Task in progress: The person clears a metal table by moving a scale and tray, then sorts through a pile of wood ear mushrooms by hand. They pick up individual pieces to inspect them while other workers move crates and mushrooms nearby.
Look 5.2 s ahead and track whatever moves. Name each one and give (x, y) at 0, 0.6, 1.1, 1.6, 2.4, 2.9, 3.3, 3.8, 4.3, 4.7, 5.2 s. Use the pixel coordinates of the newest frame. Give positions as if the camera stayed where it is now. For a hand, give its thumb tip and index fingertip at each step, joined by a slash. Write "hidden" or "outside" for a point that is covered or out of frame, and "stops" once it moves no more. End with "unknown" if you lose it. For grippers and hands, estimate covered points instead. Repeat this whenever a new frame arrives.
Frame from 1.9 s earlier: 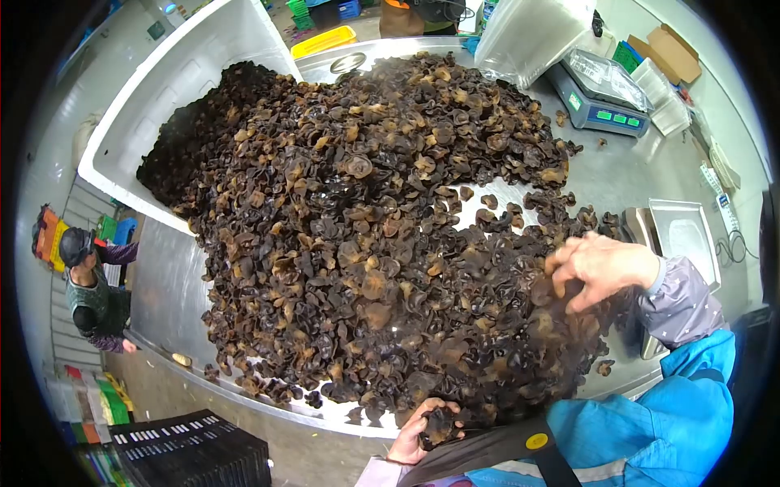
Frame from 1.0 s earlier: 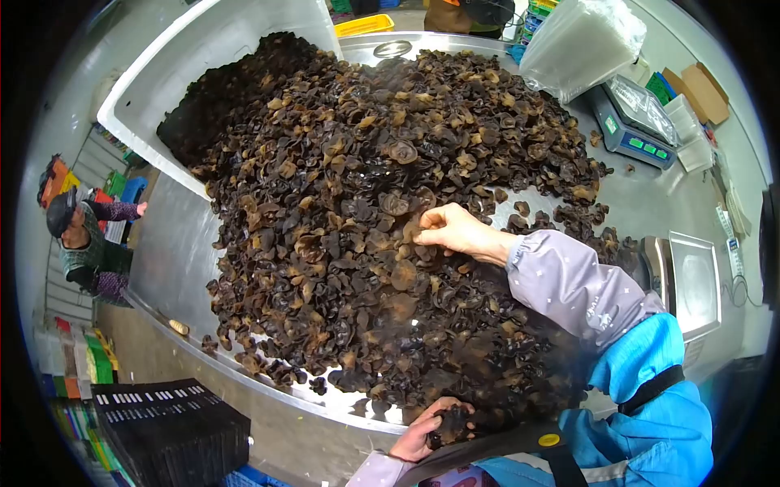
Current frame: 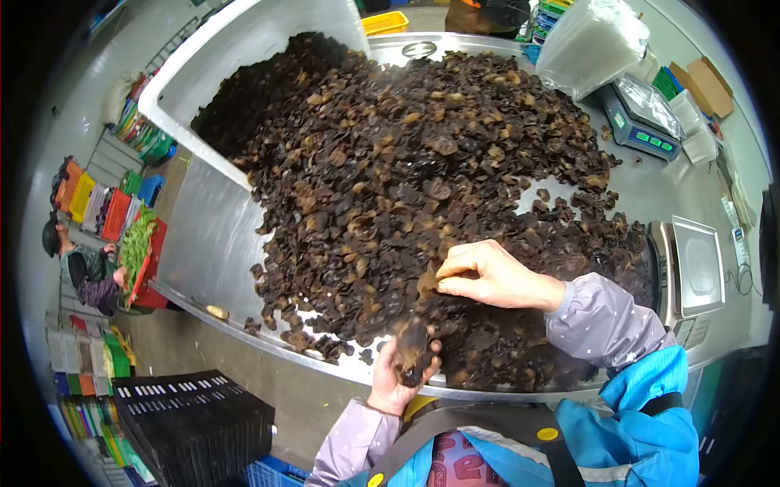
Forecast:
pile of wood ear mushrooms: (433, 213) (433, 213) (433, 213) (423, 213) (422, 216) (422, 200) (412, 187) (429, 214) (429, 219) (424, 203) (426, 209)
handful of wood ear mushrooms: (413, 351) (353, 336) (202, 287) (210, 289) stops
light brown wood ear mushroom piece: (428, 281) (367, 332) (451, 334) hidden hidden hidden hidden hidden hidden hidden hidden
left hand: (389, 335)/(414, 320) (336, 319)/(348, 310) (197, 271)/(199, 269) (187, 268)/(189, 266) (342, 328)/(356, 336) (375, 359)/(375, 357) (380, 364)/(377, 349) (377, 358)/(377, 357) stops
right hand: (443, 287)/(440, 278) (361, 334)/(386, 328) (434, 338)/(455, 344) (422, 290)/(423, 273) (578, 287)/(581, 268) (485, 205)/(499, 183) (471, 267)/(465, 239) (590, 281)/(585, 255) (526, 234)/(524, 196) (426, 285)/(424, 257) (520, 309)/(514, 282)

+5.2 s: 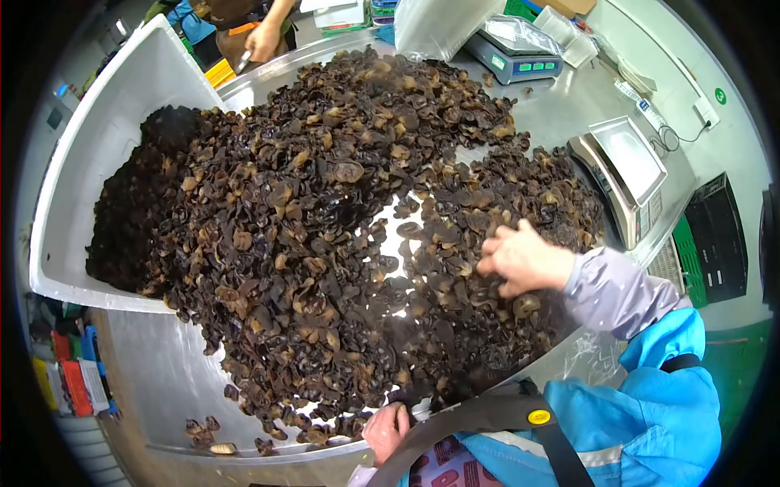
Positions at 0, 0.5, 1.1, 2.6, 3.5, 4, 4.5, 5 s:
pile of wood ear mushrooms: (347, 237) (348, 245) (349, 247) (316, 259) (338, 260) (342, 255) (340, 248) (363, 248)
left hand: (402, 408)/(399, 407) (402, 409)/(399, 409) (401, 408)/(399, 409) (303, 352)/(291, 340) (315, 354)/(304, 342) (321, 276)/(334, 266) (466, 355)/(475, 318) (325, 328)/(307, 316)
right hand: (507, 293)/(486, 271) (554, 211)/(540, 184) (369, 397)/(361, 392) (554, 258)/(555, 222) (593, 277)/(594, 268) (584, 281)/(589, 270) stops

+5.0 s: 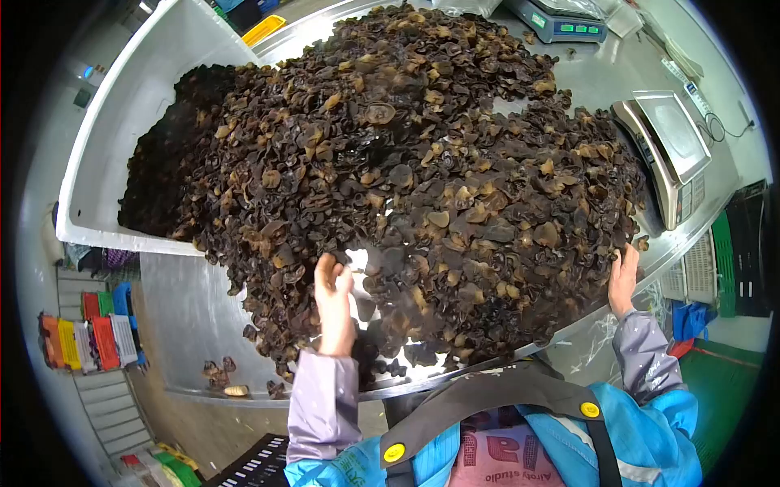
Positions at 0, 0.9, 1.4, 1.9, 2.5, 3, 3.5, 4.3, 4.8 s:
pile of wood ear mushrooms: (390, 189) (436, 185) (411, 173) (414, 177) (391, 178) (382, 179) (396, 173) (398, 177) (400, 190)
left hand: (345, 267)/(329, 255) (488, 153)/(487, 142) (490, 328)/(518, 282) (434, 335)/(440, 314) (281, 310)/(254, 296) (346, 249)/(336, 239) (344, 269)/(314, 249) (482, 285)/(479, 231) (423, 337)/(423, 316)

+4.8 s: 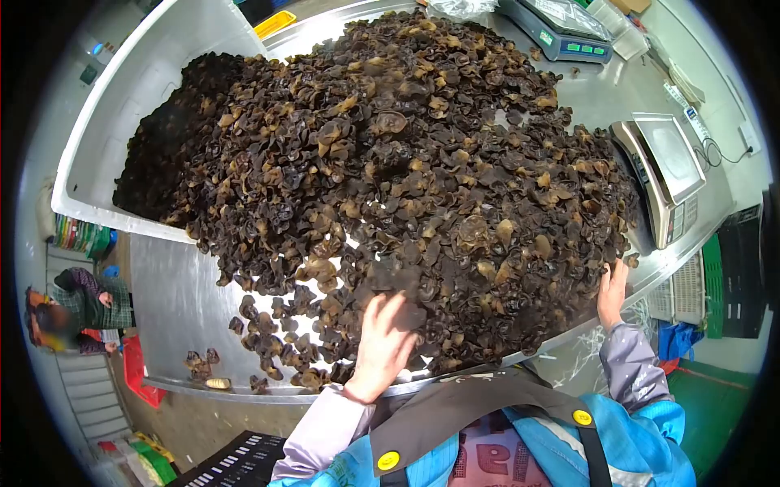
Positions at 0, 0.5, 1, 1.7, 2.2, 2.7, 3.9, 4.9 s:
brown wood ear mushroom piece: hidden hidden (474, 238) (467, 240) (406, 259) (219, 350) (204, 374) (204, 374)
left hand: (412, 339)/(414, 317) (367, 302)/(361, 276) (476, 245)/(480, 229) (473, 249)/(468, 239) (394, 252)/(402, 242) (224, 344)/(218, 336) (410, 150)/(433, 161) (327, 210)/(327, 210)

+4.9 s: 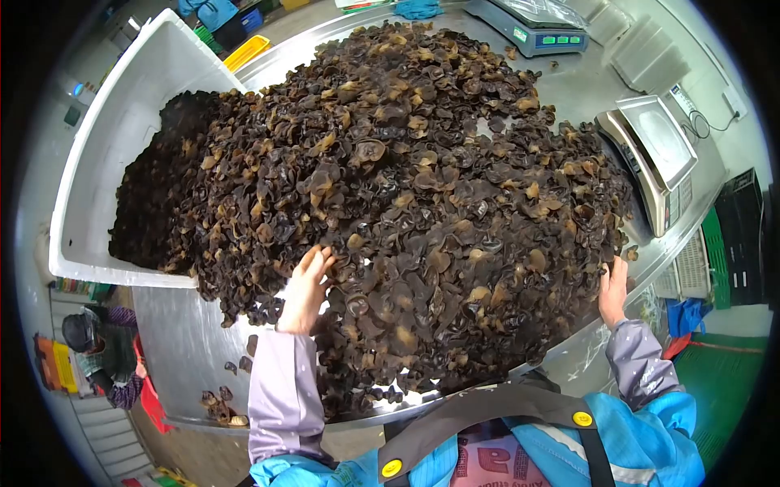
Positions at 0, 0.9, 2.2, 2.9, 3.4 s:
pile of wood ear mushrooms: (390, 213) (382, 186) (406, 204) (401, 182) (421, 192)
left hand: (317, 249)/(318, 246) (455, 141)/(466, 145) (372, 159)/(380, 173) (552, 202)/(556, 158) (479, 261)/(512, 227)

